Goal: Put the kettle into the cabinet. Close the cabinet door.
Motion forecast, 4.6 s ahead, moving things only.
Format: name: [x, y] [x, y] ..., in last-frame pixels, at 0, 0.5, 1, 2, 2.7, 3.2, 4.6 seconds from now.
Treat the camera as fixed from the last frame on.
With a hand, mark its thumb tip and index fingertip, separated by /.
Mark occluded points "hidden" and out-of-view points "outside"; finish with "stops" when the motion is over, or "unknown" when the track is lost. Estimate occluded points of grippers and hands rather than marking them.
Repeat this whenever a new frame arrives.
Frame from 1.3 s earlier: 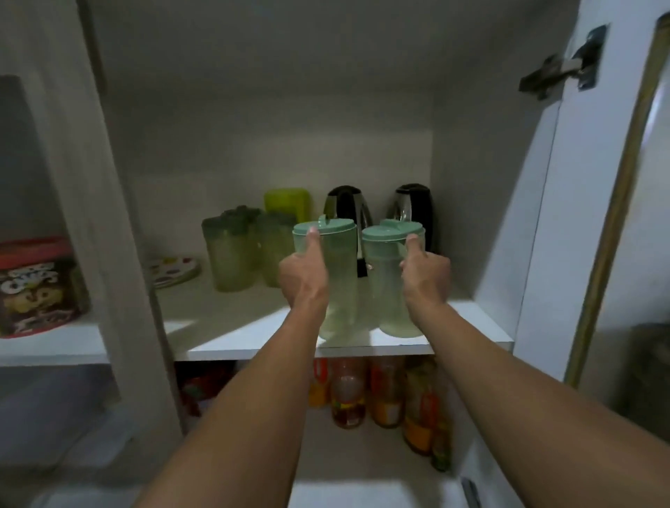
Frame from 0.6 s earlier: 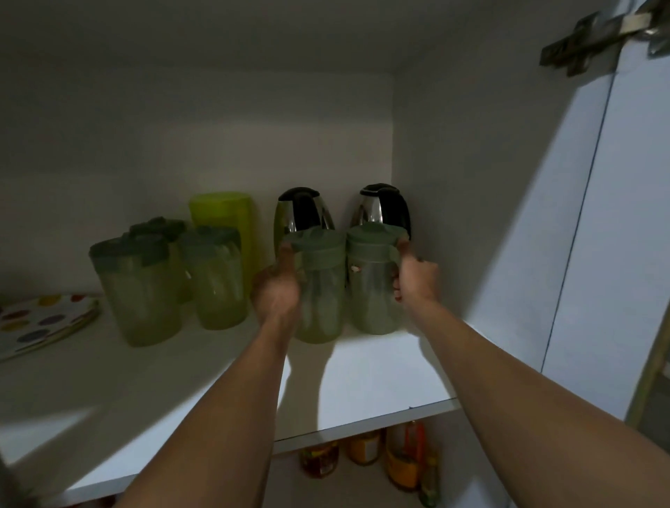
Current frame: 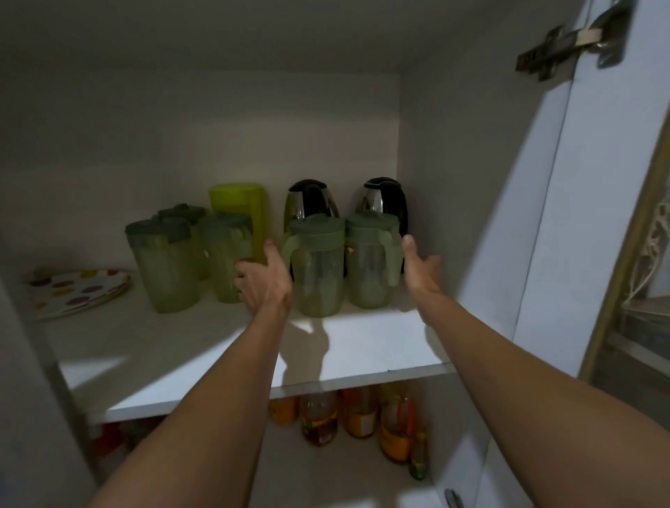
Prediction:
wood-framed glass cabinet door: [618, 267] [618, 267] [618, 267] [618, 267] outside [499, 388] [370, 267]
left hand: [265, 240]/[247, 263] [302, 285]/[291, 301] outside unknown
right hand: [409, 235]/[419, 260] [455, 278]/[469, 299] outside unknown

